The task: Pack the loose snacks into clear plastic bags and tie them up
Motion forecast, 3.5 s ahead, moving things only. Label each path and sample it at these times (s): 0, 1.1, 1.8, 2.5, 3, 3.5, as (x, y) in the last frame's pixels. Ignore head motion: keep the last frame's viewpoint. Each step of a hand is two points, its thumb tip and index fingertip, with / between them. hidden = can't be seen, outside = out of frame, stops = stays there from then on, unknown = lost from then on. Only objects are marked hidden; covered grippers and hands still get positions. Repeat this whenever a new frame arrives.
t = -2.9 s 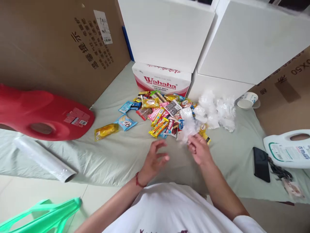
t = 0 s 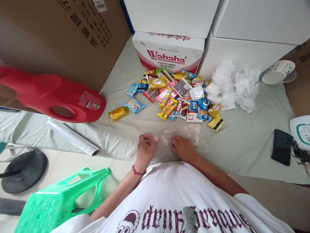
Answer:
clear plastic bag: (182, 136) (179, 133) (172, 133) (187, 142) (211, 155) (200, 145)
right hand: (171, 145)/(171, 144) (199, 129)/(201, 130) (199, 134)/(200, 135) (204, 125)/(206, 127) (215, 126)/(215, 127) (186, 122)/(181, 121)

